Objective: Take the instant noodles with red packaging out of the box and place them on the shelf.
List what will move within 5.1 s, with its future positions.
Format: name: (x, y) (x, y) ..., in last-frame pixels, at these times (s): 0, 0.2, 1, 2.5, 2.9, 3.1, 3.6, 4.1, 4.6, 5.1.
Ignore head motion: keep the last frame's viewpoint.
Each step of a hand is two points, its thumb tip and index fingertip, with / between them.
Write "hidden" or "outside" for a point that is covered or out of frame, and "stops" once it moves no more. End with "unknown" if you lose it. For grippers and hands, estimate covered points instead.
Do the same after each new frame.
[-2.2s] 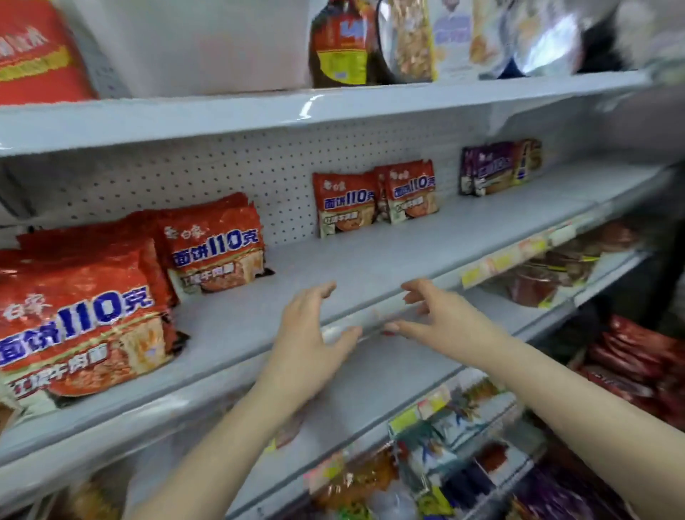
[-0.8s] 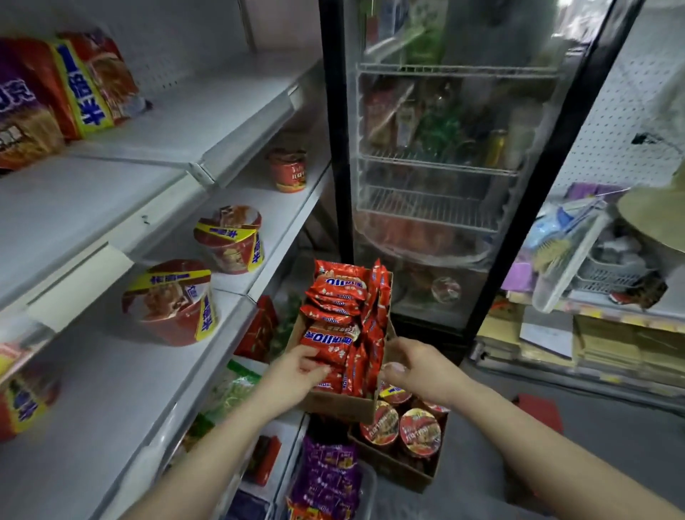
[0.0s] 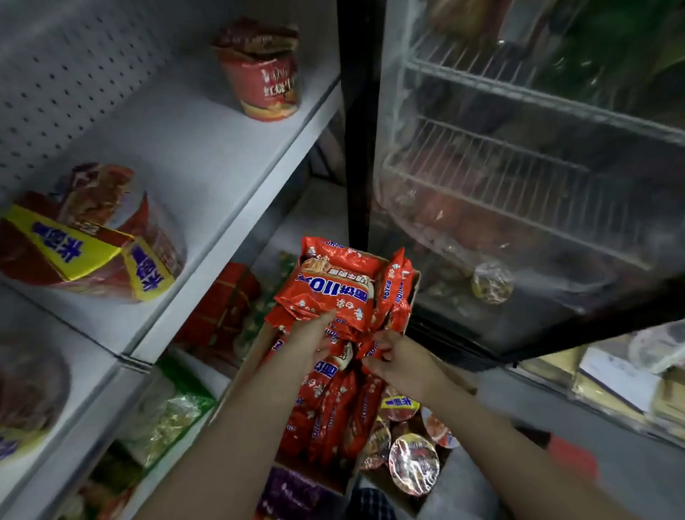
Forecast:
left hand: (342, 310)/(332, 320) (346, 299)/(337, 311) (339, 289)/(330, 306) unknown
right hand: (363, 357)/(370, 337) (365, 348)/(370, 331) (375, 348)/(380, 330) unknown

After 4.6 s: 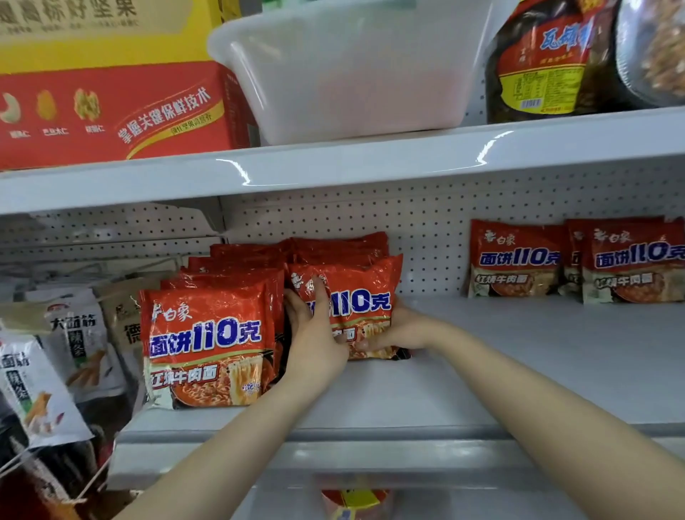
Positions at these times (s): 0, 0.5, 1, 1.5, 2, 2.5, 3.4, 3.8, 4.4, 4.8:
pair of red instant noodle packets: (349, 308) (343, 306) (334, 308) (351, 308) stops
left hand: (341, 331)/(313, 272) (363, 354)/(330, 292) (377, 362)/(345, 302) outside/(680, 426) unknown
right hand: (356, 351)/(352, 315) (387, 331)/(392, 311) (397, 336)/(414, 308) outside unknown

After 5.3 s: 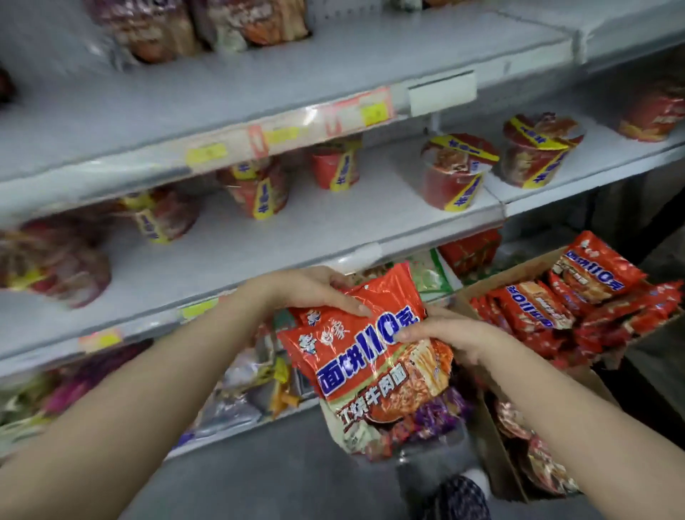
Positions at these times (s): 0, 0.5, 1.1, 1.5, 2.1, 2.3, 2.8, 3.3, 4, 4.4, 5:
red instant noodle packet: (367, 354) (99, 311) outside outside outside outside outside outside (4, 19) (19, 18) outside
red instant noodle packet: (312, 318) (73, 232) hidden hidden hidden hidden hidden outside stops
left hand: (369, 312)/(360, 302) (86, 374)/(113, 321) outside outside outside outside outside outside (60, 71)/outside (49, 69)/outside (106, 47)/outside
right hand: (389, 347)/(387, 324) (136, 293)/(167, 275) outside outside outside outside outside outside (63, 78)/(88, 30) (101, 49)/(116, 41) (116, 55)/(148, 55)

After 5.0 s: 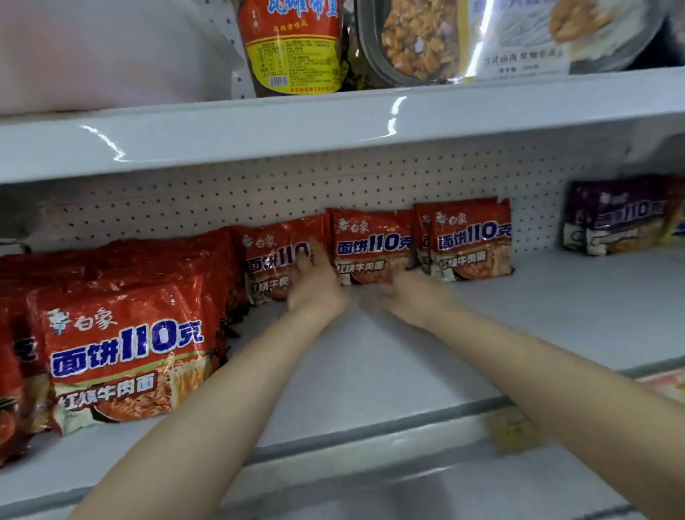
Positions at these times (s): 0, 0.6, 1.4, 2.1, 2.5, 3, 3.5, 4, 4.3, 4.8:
red instant noodle packet: (283, 258) (352, 271) (352, 271) (352, 271) (352, 271) (352, 271) (352, 271) (352, 271) (352, 271) hidden
red instant noodle packet: hidden hidden outside outside outside outside outside outside outside (379, 292)
left hand: (361, 285)/(311, 235) outside outside outside outside outside outside outside outside/(382, 486) (325, 325)/(279, 259)
right hand: (371, 293)/(387, 290) outside unknown

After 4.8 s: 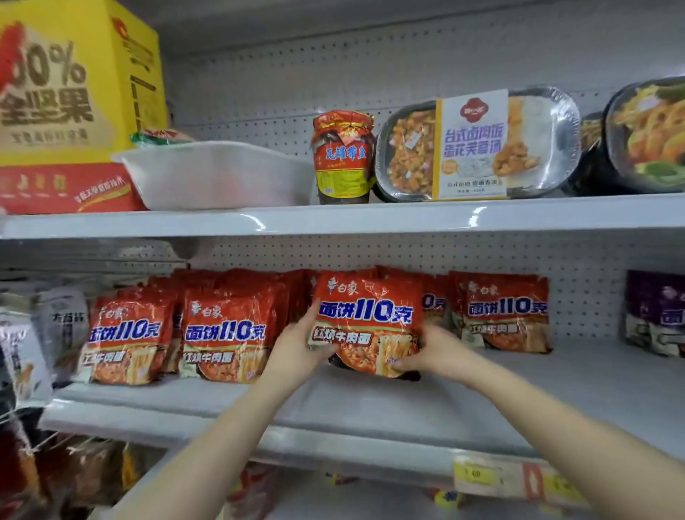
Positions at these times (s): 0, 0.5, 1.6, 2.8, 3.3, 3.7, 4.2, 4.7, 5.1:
red instant noodle packet: (367, 322) (344, 313) (338, 303) hidden hidden hidden hidden hidden hidden
left hand: (339, 344)/(318, 293) (322, 341)/(311, 296) (354, 343)/(323, 305) unknown
right hand: (390, 368)/(392, 335) (364, 337)/(370, 313) (397, 343)/(401, 335) unknown

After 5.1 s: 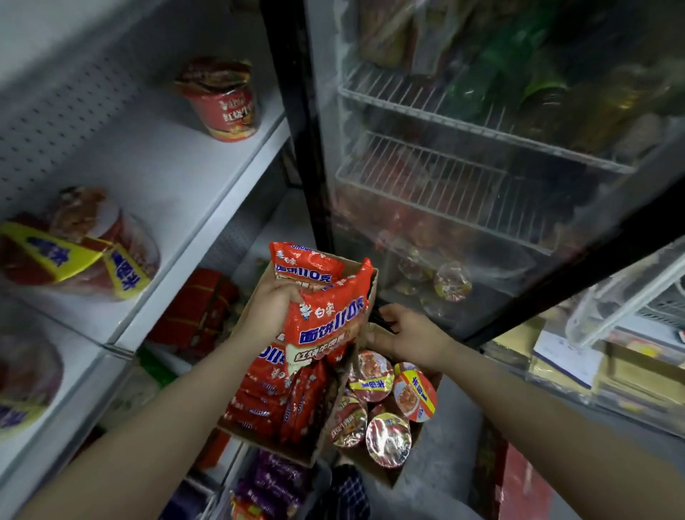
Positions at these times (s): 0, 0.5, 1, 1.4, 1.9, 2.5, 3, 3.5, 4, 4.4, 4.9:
red instant noodle packet: (326, 318) (282, 425) outside hidden hidden hidden hidden hidden hidden hidden hidden
left hand: (300, 301)/(307, 294) (176, 444)/(195, 448) outside unknown
right hand: (365, 332)/(372, 307) (337, 491)/(325, 435) outside unknown

